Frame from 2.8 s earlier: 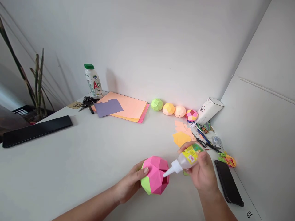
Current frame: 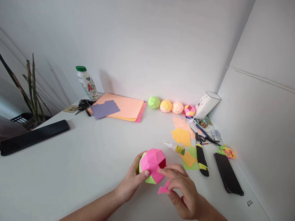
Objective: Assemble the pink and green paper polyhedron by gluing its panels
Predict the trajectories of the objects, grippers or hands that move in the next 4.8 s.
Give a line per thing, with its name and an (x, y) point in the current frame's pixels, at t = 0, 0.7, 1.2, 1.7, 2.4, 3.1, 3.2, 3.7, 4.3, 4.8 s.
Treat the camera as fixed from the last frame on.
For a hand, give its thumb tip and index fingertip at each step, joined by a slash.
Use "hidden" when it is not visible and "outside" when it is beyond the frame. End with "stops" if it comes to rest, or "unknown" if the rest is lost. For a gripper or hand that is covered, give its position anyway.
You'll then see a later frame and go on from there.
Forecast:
pink and green paper polyhedron: (153, 166) (151, 166) (154, 175) stops
small pink paper panel: (164, 189) (169, 184) (177, 181) (168, 183) stops
left hand: (149, 169)/(152, 153) (145, 171)/(149, 152) (146, 165)/(162, 165) (147, 173)/(158, 161) (148, 182)/(153, 156) (149, 186)/(154, 157) (149, 185)/(154, 156) (150, 190)/(153, 156) (148, 188)/(153, 156) (149, 191)/(153, 156)
right hand: (169, 191)/(168, 194) (173, 188)/(171, 191) (182, 179)/(181, 183) (175, 183)/(174, 188) (174, 178)/(175, 186) (172, 177)/(172, 185) (172, 176)/(172, 184) (170, 176)/(173, 178) (171, 177)/(176, 184) (170, 176)/(178, 185)

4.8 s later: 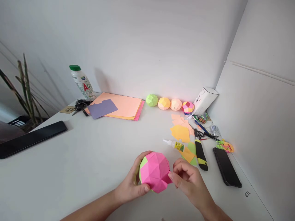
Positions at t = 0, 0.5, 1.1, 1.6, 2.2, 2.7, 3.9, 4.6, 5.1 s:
pink and green paper polyhedron: (154, 173) (155, 174) (154, 177) (152, 185) (155, 171) (154, 176) (153, 178) (152, 175) (152, 174)
small pink paper panel: (167, 177) (168, 177) (163, 175) (160, 178) (163, 166) (160, 169) stops
left hand: (148, 186)/(151, 153) (149, 183)/(152, 154) (145, 155)/(162, 167) (146, 152)/(165, 178) (154, 195)/(153, 151) (158, 193)/(159, 160) (159, 193)/(158, 160) (160, 191)/(158, 158) (160, 187)/(156, 157)
right hand: (169, 172)/(177, 180) (169, 170)/(177, 179) (169, 177)/(169, 171) (159, 198)/(158, 161) (158, 176)/(162, 157) (164, 177)/(165, 160) (166, 175)/(164, 178) (167, 175)/(158, 173) (166, 178)/(157, 180)

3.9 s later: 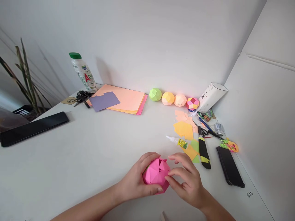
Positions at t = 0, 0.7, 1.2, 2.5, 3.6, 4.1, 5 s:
small pink paper panel: (164, 168) (165, 166) (163, 167) (160, 174) (163, 173) (163, 172) (162, 174)
left hand: (162, 190)/(161, 157) (163, 188)/(162, 155) (163, 185)/(160, 154) (158, 185)/(162, 160) (159, 181)/(161, 160) (160, 182)/(162, 160) (160, 184)/(162, 161)
right hand: (170, 173)/(168, 176) (171, 173)/(161, 171) (169, 176)/(161, 178) (162, 185)/(157, 178) (167, 177)/(162, 179) stops

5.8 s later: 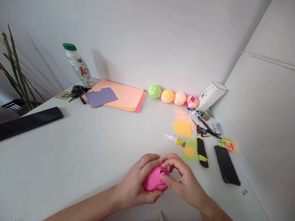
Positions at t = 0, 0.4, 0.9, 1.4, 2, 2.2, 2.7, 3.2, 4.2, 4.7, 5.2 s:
small pink paper panel: (164, 177) (164, 179) (163, 179) (162, 178) (161, 176) (160, 176) (159, 178) (159, 176) (159, 174) (162, 170) (162, 170)
left hand: (158, 189)/(165, 163) (158, 192)/(168, 164) (161, 190)/(168, 164) (159, 187)/(168, 164) (157, 184)/(165, 162) (156, 184)/(165, 162) (158, 187)/(167, 164) (156, 181)/(165, 162) (153, 176)/(165, 161) (155, 177)/(165, 158) unknown
right hand: (164, 176)/(162, 169) (161, 178)/(163, 172) (164, 186)/(162, 169) (165, 186)/(160, 171) (166, 180)/(162, 174) (167, 180)/(160, 177) (166, 180)/(158, 176) (166, 181)/(157, 174) (165, 180)/(156, 179) (166, 177)/(158, 175) (166, 177)/(158, 175)

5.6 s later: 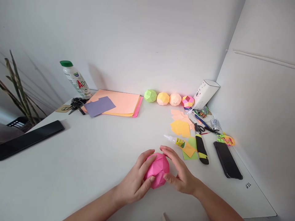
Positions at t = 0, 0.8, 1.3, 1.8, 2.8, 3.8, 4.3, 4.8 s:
pink and green paper polyhedron: (157, 170) (156, 167) (156, 168) (156, 167) (157, 178) stops
small pink paper panel: (159, 167) (158, 166) (158, 166) (158, 165) (158, 175) (157, 174) (158, 172) (157, 172)
left hand: (153, 176)/(158, 155) (154, 174)/(158, 153) (153, 174)/(158, 153) (155, 173)/(157, 153) (160, 190)/(163, 163) (159, 189)/(163, 163) (160, 197)/(164, 162) (160, 194)/(164, 161)
right hand: (164, 177)/(162, 151) (158, 182)/(162, 153) unknown

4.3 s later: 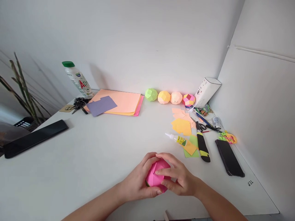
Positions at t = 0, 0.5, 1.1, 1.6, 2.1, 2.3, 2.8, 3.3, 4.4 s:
left hand: (162, 193)/(165, 160) (162, 190)/(165, 158) (157, 174)/(165, 160) (158, 172)/(166, 163) (157, 171)/(165, 162) (157, 170)/(164, 162) (156, 170)/(163, 162) (157, 173)/(165, 164) (158, 173)/(166, 163)
right hand: (162, 182)/(155, 177) (162, 183)/(154, 175) (162, 182)/(154, 176) (162, 182)/(153, 174) (166, 176)/(159, 169) (165, 174)/(159, 167) (165, 172)/(161, 172) (165, 176)/(164, 176) (165, 175)/(163, 175)

